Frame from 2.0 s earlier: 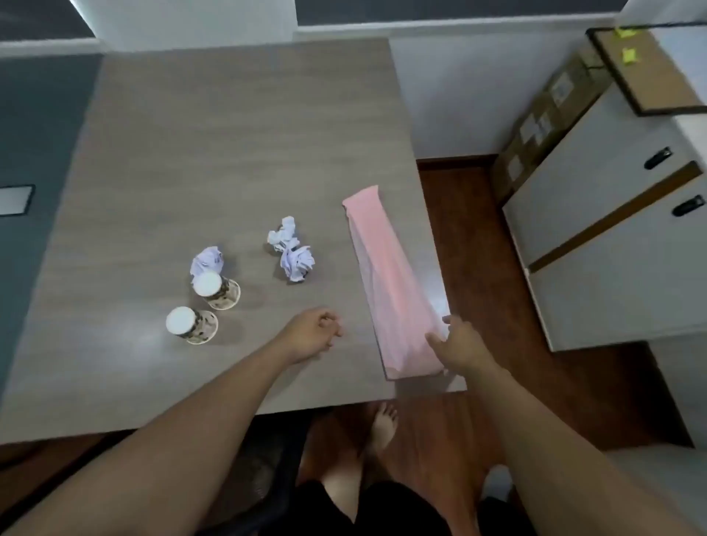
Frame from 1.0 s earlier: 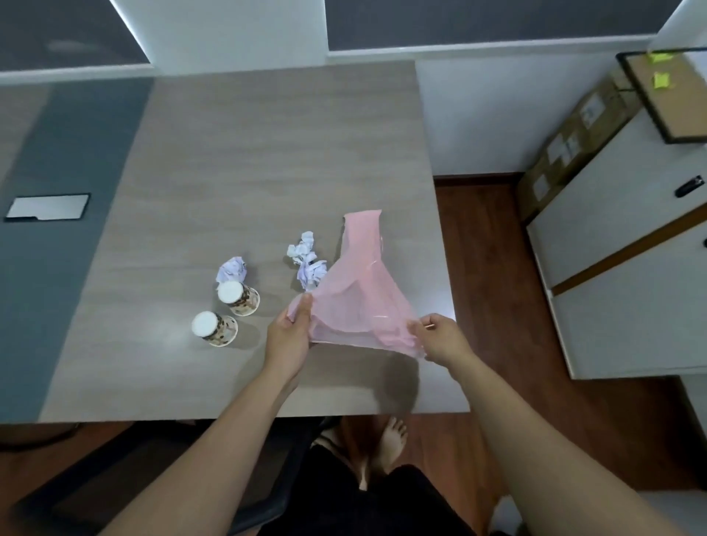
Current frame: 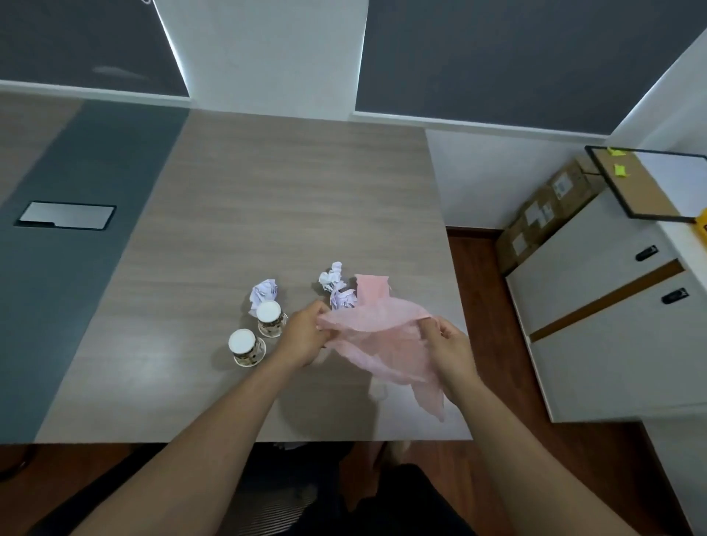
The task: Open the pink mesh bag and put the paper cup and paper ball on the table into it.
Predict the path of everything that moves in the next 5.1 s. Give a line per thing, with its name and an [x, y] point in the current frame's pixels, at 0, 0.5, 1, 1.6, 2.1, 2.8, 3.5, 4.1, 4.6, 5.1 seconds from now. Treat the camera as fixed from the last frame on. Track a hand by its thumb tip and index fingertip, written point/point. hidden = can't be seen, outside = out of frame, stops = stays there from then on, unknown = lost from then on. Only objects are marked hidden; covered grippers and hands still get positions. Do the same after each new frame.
pink mesh bag: [381, 335] [367, 344] [374, 365] [359, 379] [356, 390] [369, 374] [375, 365] [377, 362] [389, 344] [391, 342]
patterned paper cup: [246, 347] [246, 347] [246, 347] [250, 345] [311, 350] [363, 363] [382, 332] stops
patterned paper cup: [271, 317] [271, 317] [271, 317] [271, 317] [271, 317] [271, 317] [284, 326] [378, 361] [380, 343] [380, 343]
crumpled paper ball: [344, 298] [344, 298] [344, 298] [344, 298] [344, 298] [344, 298] [344, 298] [344, 298] [344, 298] [327, 299]
left hand: [337, 336]/[331, 326] [333, 342]/[340, 337] [325, 349]/[305, 356] [262, 338]/[253, 319] [289, 338]/[293, 334] [355, 349]/[344, 367] [282, 324]/[280, 309] [365, 348]/[354, 354] [329, 297]/[312, 304] [333, 303]/[320, 304]
right hand: [424, 320]/[415, 337] [405, 327]/[398, 349] [429, 327]/[427, 342] [394, 322]/[392, 342] [377, 322]/[379, 346] [404, 320]/[395, 335] [413, 311]/[403, 320] [416, 301]/[405, 316] [431, 288]/[420, 301] [432, 284]/[418, 295]

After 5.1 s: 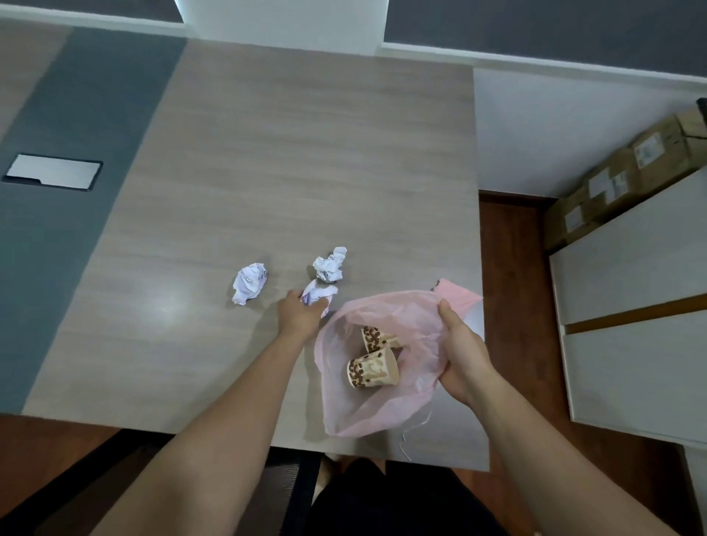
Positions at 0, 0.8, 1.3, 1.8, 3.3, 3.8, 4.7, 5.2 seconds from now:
pink mesh bag: [383, 360] [377, 341] [382, 331] [383, 326] [229, 366] [90, 366] [60, 291] [62, 298]
patterned paper cup: [380, 338] [380, 338] [380, 338] [380, 338] [183, 397] [16, 407] outside [3, 275]
patterned paper cup: [373, 369] [373, 369] [373, 369] [373, 369] [159, 417] [32, 424] outside [16, 302]
crumpled paper ball: [318, 295] [389, 342] [398, 320] [398, 320] hidden hidden hidden hidden
crumpled paper ball: [329, 265] [329, 265] [337, 263] [326, 270] [223, 384] [74, 391] hidden hidden
crumpled paper ball: [250, 283] [250, 283] [250, 283] [250, 283] hidden hidden [244, 276] [221, 312]
left hand: [324, 302]/[311, 300] [388, 332]/[381, 331] [334, 276]/[339, 261] [325, 282]/[322, 274] [31, 370]/[75, 370] outside outside outside
right hand: [440, 302]/[422, 311] [424, 290]/[405, 300] [439, 273]/[421, 284] [436, 266]/[418, 280] [315, 350]/[307, 349] [147, 334]/[147, 340] [193, 279]/[229, 266] [170, 310]/[186, 306]

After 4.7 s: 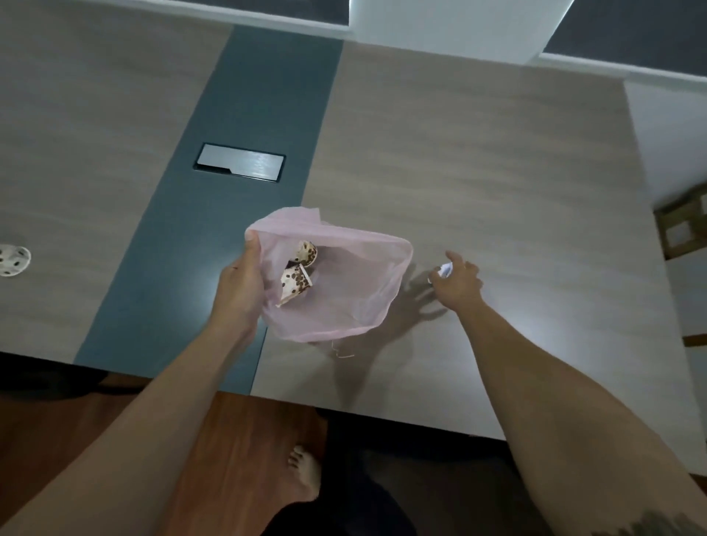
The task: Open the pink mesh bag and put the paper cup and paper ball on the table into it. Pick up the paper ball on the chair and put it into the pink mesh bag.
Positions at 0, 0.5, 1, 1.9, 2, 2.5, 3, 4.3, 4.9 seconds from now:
pink mesh bag: [328, 276] [325, 283] [311, 278] [317, 287] stops
crumpled paper ball: [442, 272] [434, 305] [302, 285] [323, 303] stops
black office chair: [442, 481] [442, 481] [442, 481] [435, 467] [442, 468] [428, 456] [411, 488] outside outside
left hand: [251, 231]/[281, 265] [265, 244]/[288, 263] [248, 233]/[270, 264] [330, 434]/[341, 457] [370, 525]/[374, 519] [363, 531]/[383, 495] outside outside [311, 404]/[322, 414]
right hand: [428, 272]/[446, 261] [426, 300]/[432, 297] [286, 286]/[336, 260] outside/[447, 522] outside/[446, 535] outside/[450, 514] outside outside outside

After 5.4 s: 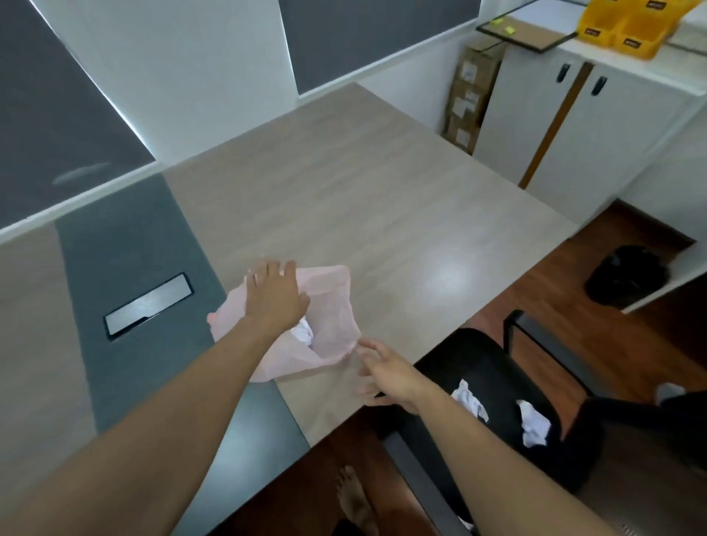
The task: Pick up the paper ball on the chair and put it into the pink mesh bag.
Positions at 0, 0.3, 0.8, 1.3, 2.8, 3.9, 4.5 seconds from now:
pink mesh bag: [289, 323] [289, 334] [400, 343] [476, 388] [456, 444] [470, 423] [484, 419]
crumpled white paper: [470, 401] [470, 401] [470, 401] [470, 401] [470, 401] [464, 414] [496, 412]
crumpled white paper: [534, 423] [534, 423] [534, 423] [534, 423] [534, 423] [534, 423] [527, 408]
left hand: [302, 295]/[291, 266] [297, 307]/[287, 307] [367, 282]/[372, 303] [428, 354]/[430, 371] [414, 390]/[413, 413] [448, 363]/[455, 373] [466, 365]/[472, 373]
right hand: [360, 346]/[357, 342] [331, 343]/[320, 357] [466, 312]/[464, 327] [541, 373]/[537, 392] [486, 408]/[494, 413] [473, 424]/[475, 418] [530, 406]/[532, 406]

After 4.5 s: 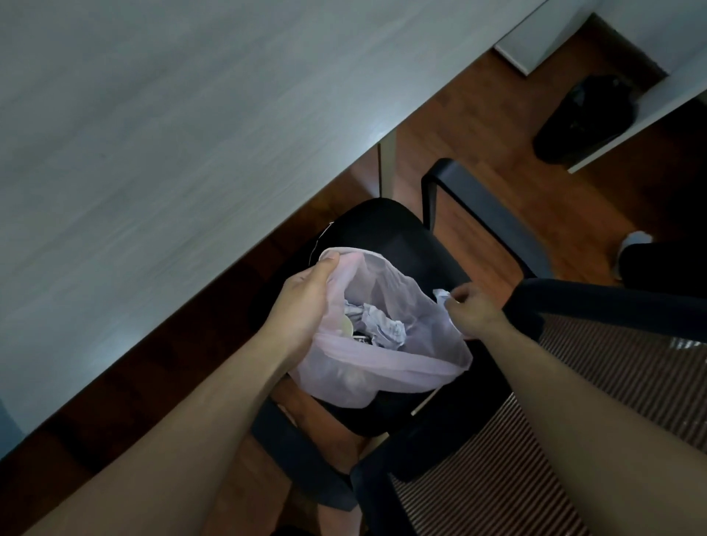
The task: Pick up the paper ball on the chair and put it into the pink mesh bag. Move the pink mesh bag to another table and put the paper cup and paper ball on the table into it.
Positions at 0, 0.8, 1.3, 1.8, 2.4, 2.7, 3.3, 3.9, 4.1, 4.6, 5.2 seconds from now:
pink mesh bag: [376, 329] [369, 330] [368, 326] [348, 284] [301, 168] [223, 144] [146, 63] [145, 91] [85, 71] outside outside
black office chair: [470, 365] [470, 365] [470, 365] [470, 365] [470, 365] [470, 365] [470, 365] [470, 365] [470, 365] [470, 365] [454, 370]
crumpled white paper: [381, 327] [383, 327] [376, 346] hidden hidden hidden hidden hidden hidden hidden hidden
crumpled white paper: [444, 300] [430, 297] [438, 290] [347, 386] hidden hidden hidden hidden hidden hidden hidden
left hand: [334, 253]/[348, 266] [323, 259]/[339, 281] [321, 270]/[342, 284] unknown
right hand: [446, 300]/[450, 299] [450, 310]/[444, 301] [471, 300]/[478, 280] [374, 401]/[353, 391] [366, 286]/[456, 216] [347, 138]/[353, 194] unknown

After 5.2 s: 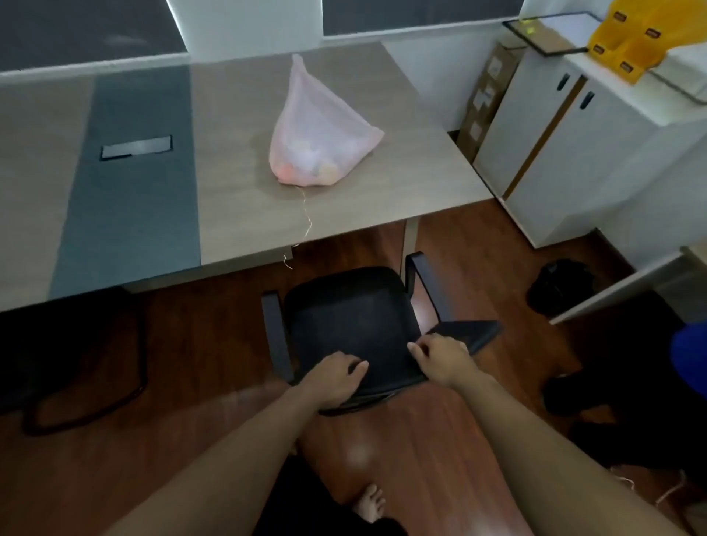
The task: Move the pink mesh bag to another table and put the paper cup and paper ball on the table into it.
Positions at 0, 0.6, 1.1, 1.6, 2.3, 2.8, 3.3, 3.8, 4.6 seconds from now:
pink mesh bag: [318, 135] [318, 135] [318, 135] [318, 135] [318, 135] [318, 135] [316, 145] [316, 158] [262, 138]
black office chair: [373, 343] [369, 330] [365, 285] [364, 267] [372, 260] [380, 259] [380, 259] hidden hidden
left hand: [367, 361]/[360, 376] [347, 340]/[338, 354] [339, 271]/[331, 282] [331, 233]/[324, 242] [331, 225]/[332, 232] [273, 125]/[282, 123] [281, 57]/[282, 58] [308, 55]/[310, 71] [168, 58]/[179, 76]
right hand: [409, 342]/[415, 358] [401, 323]/[409, 337] [384, 258]/[389, 269] [375, 220]/[378, 231] [369, 209]/[374, 219] [372, 137]/[375, 147] [359, 111]/[368, 110] [365, 116]/[366, 135] [300, 74]/[295, 79]

